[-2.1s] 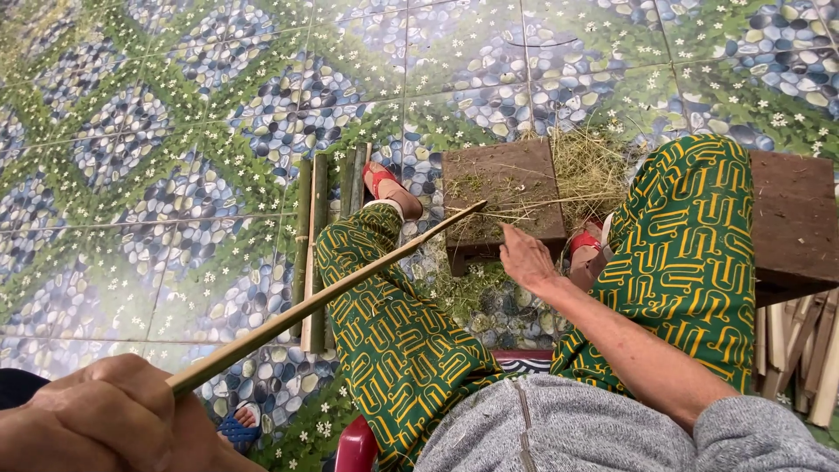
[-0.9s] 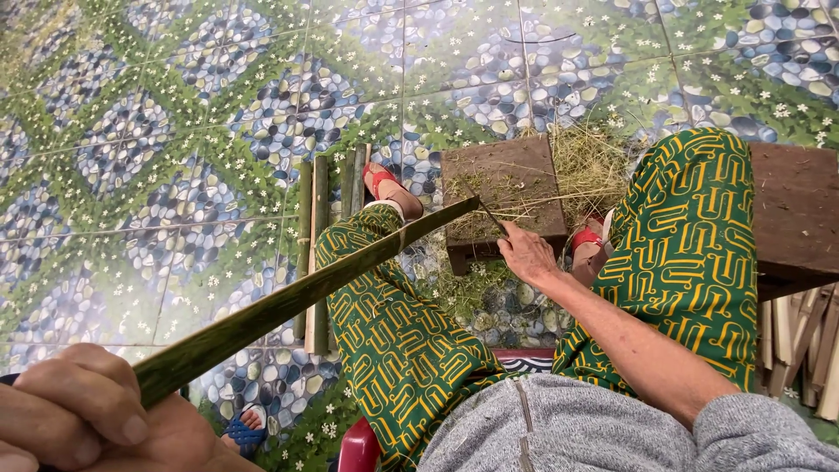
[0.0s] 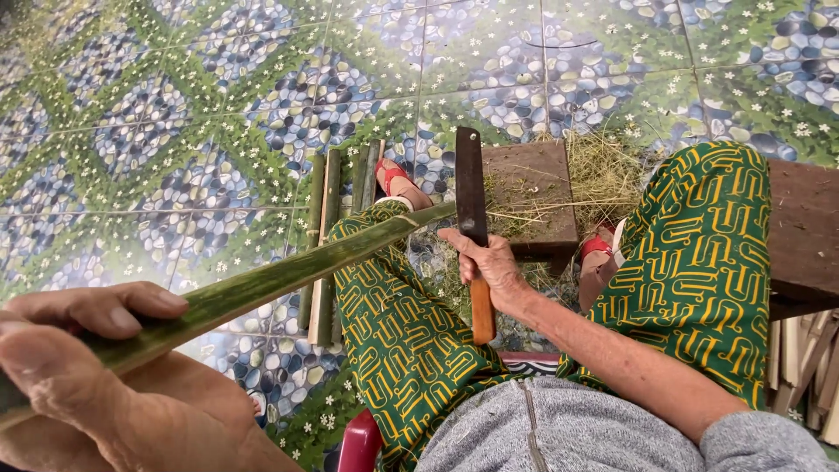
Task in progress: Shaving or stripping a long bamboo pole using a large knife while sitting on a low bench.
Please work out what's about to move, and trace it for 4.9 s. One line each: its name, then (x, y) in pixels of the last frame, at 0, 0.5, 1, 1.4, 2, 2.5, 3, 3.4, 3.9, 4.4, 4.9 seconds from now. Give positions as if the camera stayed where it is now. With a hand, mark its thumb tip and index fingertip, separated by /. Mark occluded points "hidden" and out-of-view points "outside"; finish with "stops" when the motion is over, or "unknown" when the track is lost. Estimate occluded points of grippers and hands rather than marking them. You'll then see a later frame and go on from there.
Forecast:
long green bamboo strip: (308, 266) (318, 280) (312, 281) (299, 286) (307, 287) (298, 286) (291, 286) (298, 284) (315, 282) stops
large knife with wooden handle: (475, 236) (472, 232) (504, 225) (478, 254) (472, 269) (495, 259) (507, 255) (513, 255) (522, 257) (510, 238) (527, 256)
left hand: (18, 337)/(82, 334) (114, 325)/(108, 347) (100, 316)/(109, 344) (105, 319)/(83, 345) (113, 326)/(104, 348) (105, 324)/(85, 345) (97, 322)/(61, 347) (100, 319)/(84, 341) (117, 321)/(102, 348) (103, 321)/(107, 336) (108, 317)/(123, 342)
right hand: (453, 241)/(442, 236) (445, 236)/(441, 244) (482, 230)/(478, 243) (467, 240)/(463, 239) (454, 248)/(454, 269) (484, 238)/(481, 253) (496, 237)/(491, 245) (502, 238)/(497, 243) (509, 248)/(509, 247) (506, 241)/(508, 230) (523, 249)/(526, 239)

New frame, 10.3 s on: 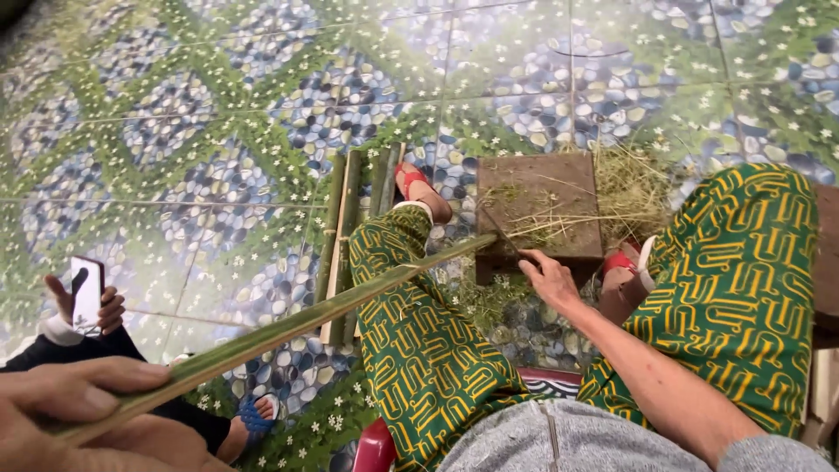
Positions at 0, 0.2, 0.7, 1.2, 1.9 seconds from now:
left hand: (89, 382)/(85, 400) (15, 397)/(92, 390) (101, 361)/(104, 383) (41, 392)/(108, 391) outside/(103, 396)

